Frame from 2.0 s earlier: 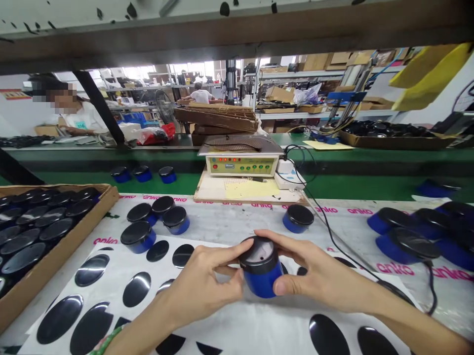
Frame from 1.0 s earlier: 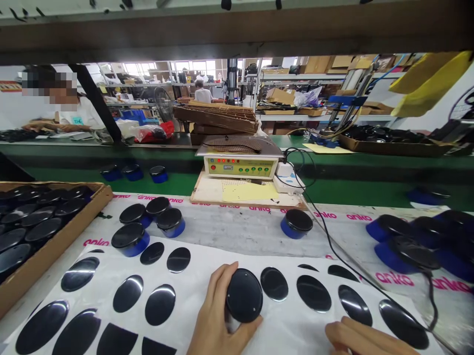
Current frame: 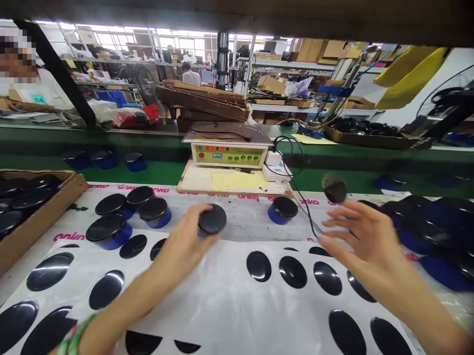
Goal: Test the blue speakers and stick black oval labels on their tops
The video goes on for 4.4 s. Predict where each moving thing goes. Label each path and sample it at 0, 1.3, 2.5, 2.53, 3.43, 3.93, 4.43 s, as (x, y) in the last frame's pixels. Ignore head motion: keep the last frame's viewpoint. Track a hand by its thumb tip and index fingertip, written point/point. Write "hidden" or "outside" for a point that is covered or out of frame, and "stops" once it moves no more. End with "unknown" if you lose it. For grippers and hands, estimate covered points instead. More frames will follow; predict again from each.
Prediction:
blue speaker with black top: (212, 221) (199, 209) (199, 209) (199, 209) (199, 209) (225, 273) (234, 279)
blue speaker with black top: (283, 210) (228, 294) (210, 289) (210, 289) (154, 203) (132, 169) (132, 169)
black oval label: hidden (224, 290) (220, 289) (220, 289) (159, 205) (131, 165) (131, 165)
black oval label: (258, 265) (258, 265) (258, 265) (258, 265) (256, 269) (262, 273) (266, 292)
left hand: (216, 238)/(215, 214) (241, 320)/(224, 258) (240, 311)/(218, 251) (240, 310)/(217, 251) (179, 157)/(177, 155) (229, 283)/(222, 244) (244, 302)/(217, 241)

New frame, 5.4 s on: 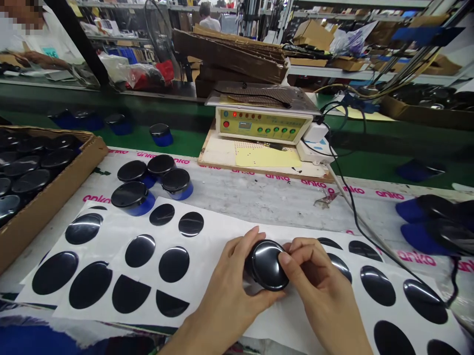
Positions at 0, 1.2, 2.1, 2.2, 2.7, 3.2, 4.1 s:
blue speaker with black top: (265, 266) (254, 227) (183, 131) stops
blue speaker with black top: (176, 183) (176, 183) (253, 251) (276, 279) (265, 267) stops
black oval label: (269, 264) (254, 222) (183, 126) stops
black oval label: (338, 267) (338, 271) (338, 269) (340, 270) (327, 276) (309, 287) (268, 265)
left hand: (273, 288)/(258, 228) (256, 239)/(271, 214) (243, 259)/(250, 218) (269, 299)/(277, 249) (267, 284)/(262, 238) (273, 287)/(261, 237) (273, 285)/(263, 238)
right hand: (284, 252)/(291, 270) (329, 272)/(325, 251) (337, 274)/(313, 264) (341, 274)/(317, 265) unknown

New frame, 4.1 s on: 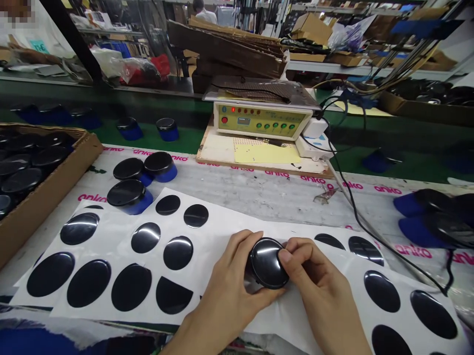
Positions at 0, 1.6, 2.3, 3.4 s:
blue speaker with black top: (267, 264) (170, 124) stops
blue speaker with black top: (161, 166) (163, 165) (160, 232) (267, 268)
black oval label: (270, 262) (168, 118) stops
black oval label: (391, 342) (391, 342) (391, 342) (317, 286)
white label backing sheet: (337, 299) (315, 262) (258, 280) (257, 280)
left hand: (274, 281)/(264, 235) (169, 173)/(170, 150) (173, 234)/(146, 195) (273, 294)/(263, 241)
right hand: (283, 250)/(292, 272) (265, 305)/(257, 258) (189, 333)/(178, 277) (341, 285)/(345, 285)

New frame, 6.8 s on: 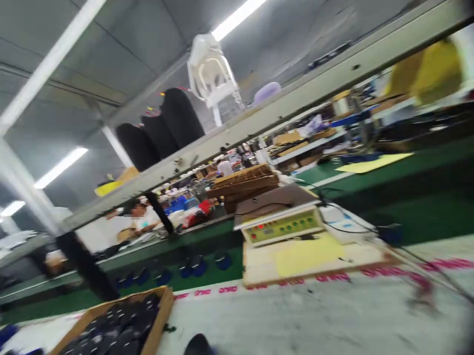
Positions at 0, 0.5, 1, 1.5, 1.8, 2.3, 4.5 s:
blue speaker with black top: hidden hidden outside outside outside outside (225, 274)
blue speaker with black top: (199, 346) (199, 346) (199, 346) (199, 346) (199, 346) (199, 346) outside
black oval label: hidden hidden outside outside outside outside (224, 269)

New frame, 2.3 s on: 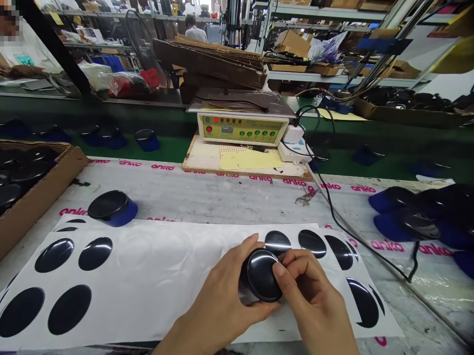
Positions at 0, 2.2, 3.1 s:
blue speaker with black top: (261, 275) (151, 137) (151, 137)
blue speaker with black top: (113, 208) (250, 261) (249, 263)
black oval label: (264, 274) (151, 132) (151, 132)
black oval label: (277, 243) (323, 273) (251, 263)
left hand: (269, 302)/(258, 235) (258, 284)/(244, 236) (261, 287)/(248, 240)
right hand: (280, 263)/(286, 284) (345, 270)/(350, 275) (263, 248)/(269, 265)

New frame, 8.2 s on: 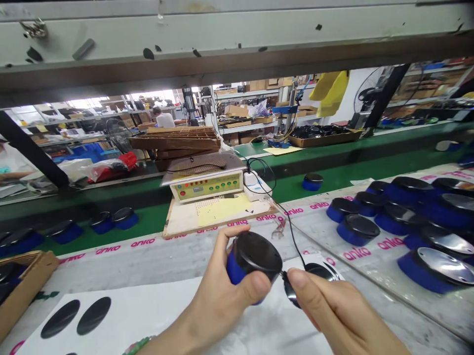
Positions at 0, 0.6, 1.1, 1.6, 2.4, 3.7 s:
blue speaker with black top: (254, 264) (262, 272) (267, 275) (266, 280) (201, 245) (201, 245)
blue speaker with black top: (358, 229) (358, 229) (358, 229) (358, 229) (365, 227) (306, 281)
left hand: (264, 272)/(248, 232) (283, 300)/(276, 251) (271, 287)/(297, 298) (264, 288)/(280, 261) (410, 245)/(372, 211) (309, 326)/(342, 319)

